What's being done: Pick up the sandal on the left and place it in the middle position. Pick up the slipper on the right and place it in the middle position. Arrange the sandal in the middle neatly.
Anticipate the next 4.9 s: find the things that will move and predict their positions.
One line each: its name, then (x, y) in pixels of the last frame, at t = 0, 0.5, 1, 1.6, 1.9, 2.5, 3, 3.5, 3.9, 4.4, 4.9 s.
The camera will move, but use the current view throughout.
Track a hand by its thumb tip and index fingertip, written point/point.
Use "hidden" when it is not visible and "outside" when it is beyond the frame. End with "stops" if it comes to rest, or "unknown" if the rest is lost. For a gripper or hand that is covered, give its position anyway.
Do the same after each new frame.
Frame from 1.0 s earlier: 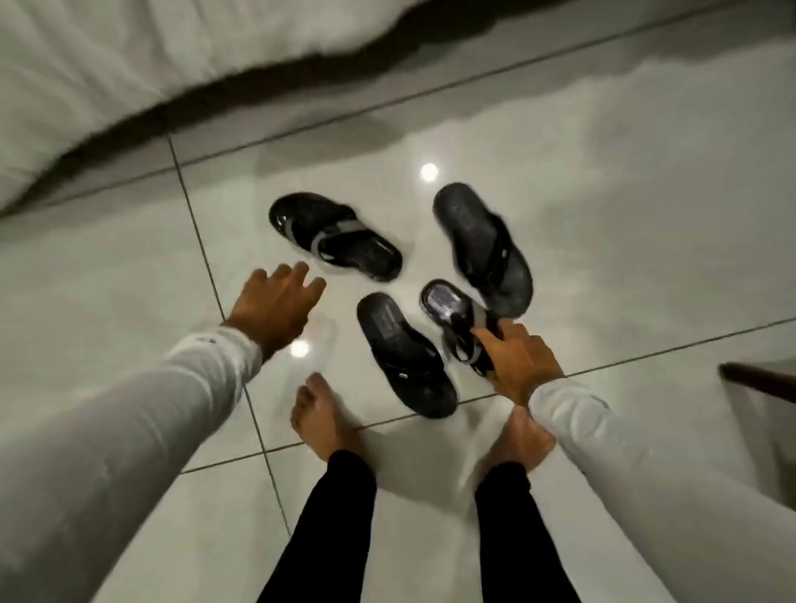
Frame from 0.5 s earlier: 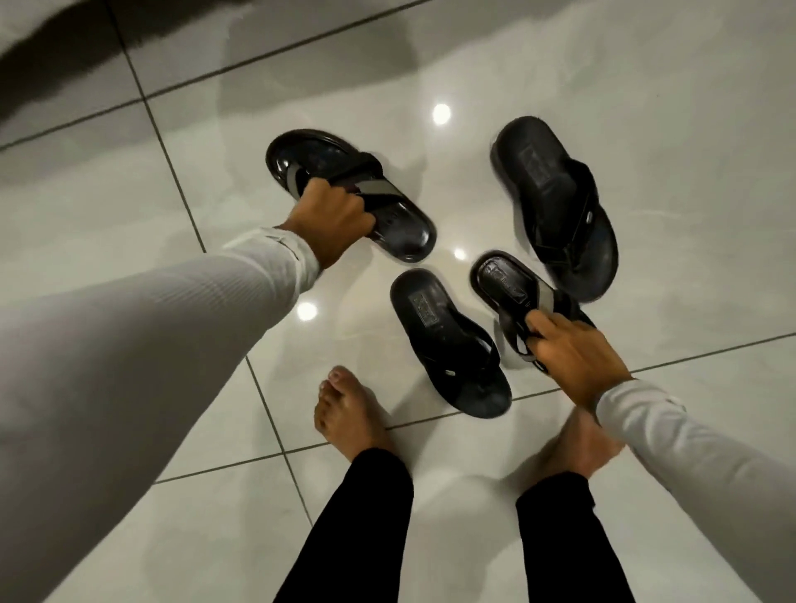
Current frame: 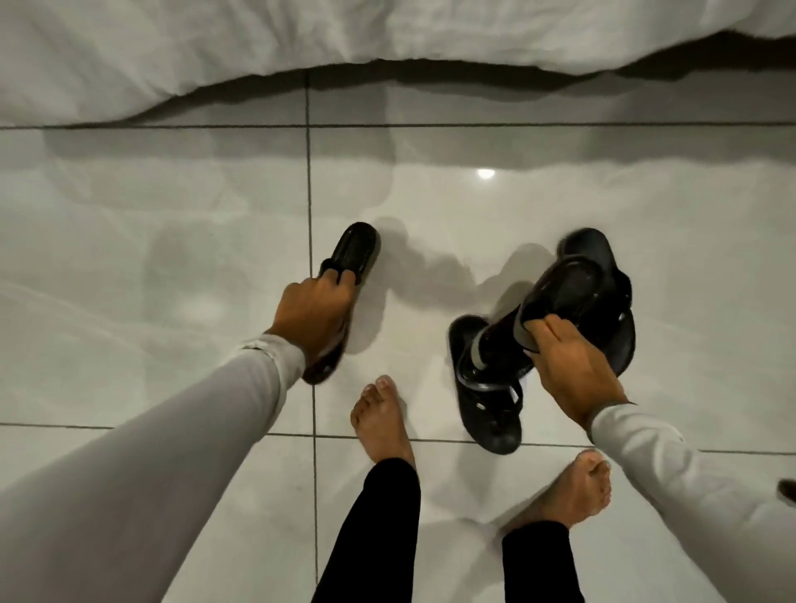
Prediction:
black sandal with grey straps: (537, 321) (393, 308) stops
black flip-flop: (486, 387) (486, 387) (486, 387) (517, 326) (543, 301) (545, 299) (563, 285) (669, 241) (702, 228) (696, 234) (696, 234)
black flip-flop: (604, 302) (604, 302) (604, 302) (612, 309) (618, 292) (619, 290) (636, 281) (754, 234) (794, 224) (759, 250) (759, 250)
left hand: (335, 307)/(337, 284) (338, 293)/(335, 288) (454, 373)/(445, 356) (536, 368)/(535, 352) (567, 340)/(568, 322) (578, 352)/(548, 290) (608, 329)/(586, 267) (724, 277)/(704, 214) (751, 276)/(720, 214) (559, 334)/(517, 274) (345, 322)/(329, 259)
right hand: (540, 359)/(532, 332) (413, 324)/(389, 277) (584, 349)/(572, 317) (642, 354)/(621, 338) (641, 337)/(622, 316) (650, 347)/(633, 293) (656, 334)/(656, 282) (773, 286)/(773, 235) outside (608, 315)/(607, 245) (409, 339)/(386, 293)

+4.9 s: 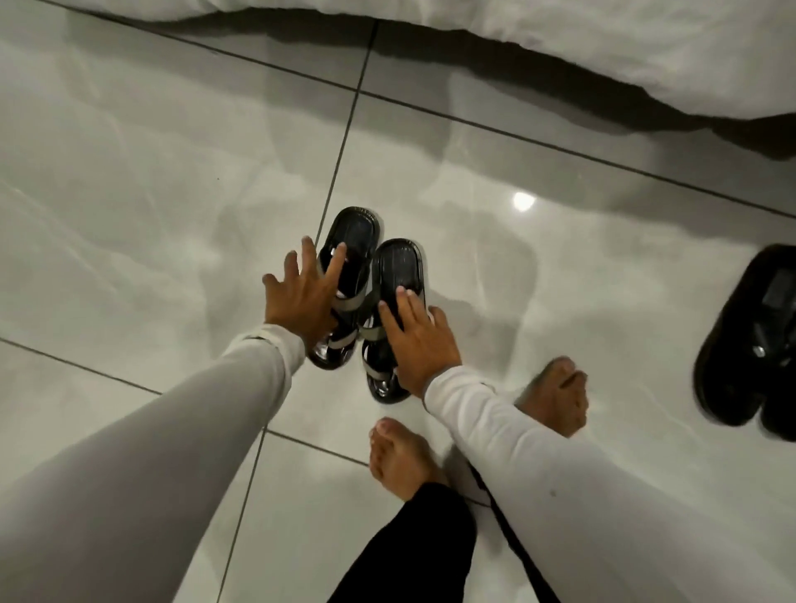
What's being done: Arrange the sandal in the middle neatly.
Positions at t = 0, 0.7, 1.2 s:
black sandal with grey straps: (343, 288) (388, 250) (398, 240)
black sandal with grey straps: (394, 321) (444, 269) (455, 254)
left hand: (333, 317)/(335, 243) (391, 277)/(404, 192) (404, 267)/(418, 179)
right hand: (398, 358)/(388, 299) (454, 270)/(461, 226) (468, 261)/(471, 215)

